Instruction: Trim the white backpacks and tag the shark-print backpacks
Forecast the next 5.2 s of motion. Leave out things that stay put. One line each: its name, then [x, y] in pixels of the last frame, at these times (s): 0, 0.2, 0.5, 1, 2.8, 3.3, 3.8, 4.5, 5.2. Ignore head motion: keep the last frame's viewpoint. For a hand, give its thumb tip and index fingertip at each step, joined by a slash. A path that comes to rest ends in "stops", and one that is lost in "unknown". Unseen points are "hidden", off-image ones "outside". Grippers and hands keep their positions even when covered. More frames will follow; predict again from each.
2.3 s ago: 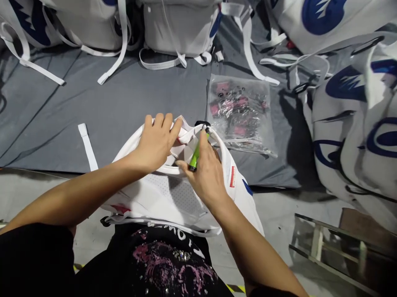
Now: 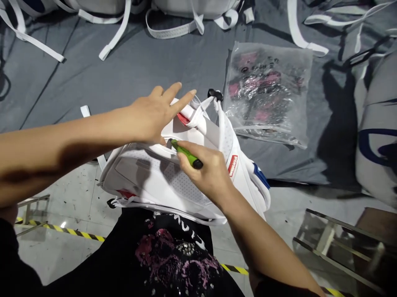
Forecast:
white shark-print backpack: [183, 169] [184, 169] [188, 171] [191, 168] [175, 168] [174, 170] [178, 213] [150, 218] [163, 192]
green trimming tool with black cap: [186, 154] [183, 151] [183, 152] [184, 153] hidden [304, 140] [289, 149] [244, 177] [243, 139]
small black and pink tag: hidden hidden hidden hidden hidden hidden hidden [196, 159] [166, 142]
left hand: [163, 142]/[193, 93] [170, 141]/[194, 94] [160, 136]/[194, 95] [153, 131]/[192, 96] [146, 133]/[190, 97] [143, 135]/[191, 96] [193, 146]/[201, 120] [158, 175]/[163, 172] [137, 154]/[126, 130]

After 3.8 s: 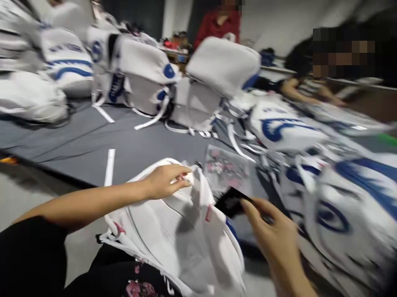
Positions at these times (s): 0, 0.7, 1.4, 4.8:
white shark-print backpack: [177, 227] [164, 223] [165, 225] [179, 4]
white shark-print backpack: [357, 210] [357, 210] [357, 210] outside
green trimming tool with black cap: [240, 207] [212, 203] [213, 192] hidden
small black and pink tag: hidden [191, 191] [170, 185] hidden
left hand: [191, 185]/[195, 175] [168, 199]/[176, 192] [150, 187]/[149, 170] unknown

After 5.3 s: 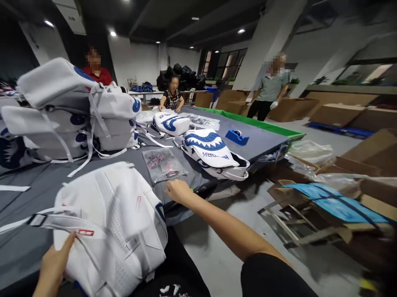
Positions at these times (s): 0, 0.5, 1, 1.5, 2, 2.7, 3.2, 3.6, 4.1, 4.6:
white shark-print backpack: [137, 211] [118, 218] [126, 223] [131, 204] [119, 213] [118, 206] [124, 217] [117, 215] [117, 212] [116, 210]
green trimming tool with black cap: hidden [178, 205] [178, 205] hidden hidden [160, 191] [165, 190] [167, 194] [163, 192] [160, 189]
right hand: [162, 192]/[166, 193] [157, 204]/[156, 199] [161, 208]/[166, 204] unknown

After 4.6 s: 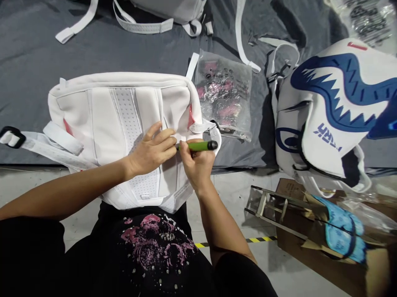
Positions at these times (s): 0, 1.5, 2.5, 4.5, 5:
white shark-print backpack: [127, 139] [125, 138] [154, 146] hidden hidden
green trimming tool with black cap: [198, 146] [204, 150] [188, 137] hidden hidden
right hand: [184, 140]/[184, 148] [186, 146]/[188, 147] [174, 138]/[180, 145] unknown

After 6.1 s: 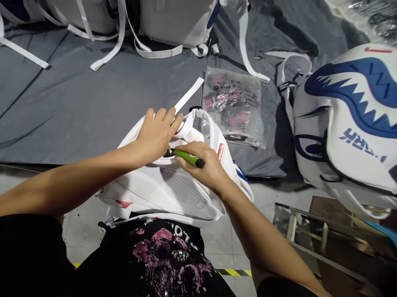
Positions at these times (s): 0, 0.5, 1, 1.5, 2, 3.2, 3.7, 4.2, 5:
white shark-print backpack: [174, 177] [174, 175] [175, 173] [177, 177] [178, 180] hidden hidden [162, 171] [173, 196]
green trimming tool with black cap: [186, 157] [189, 161] [186, 158] [188, 161] [190, 164] hidden hidden [177, 162] [176, 166]

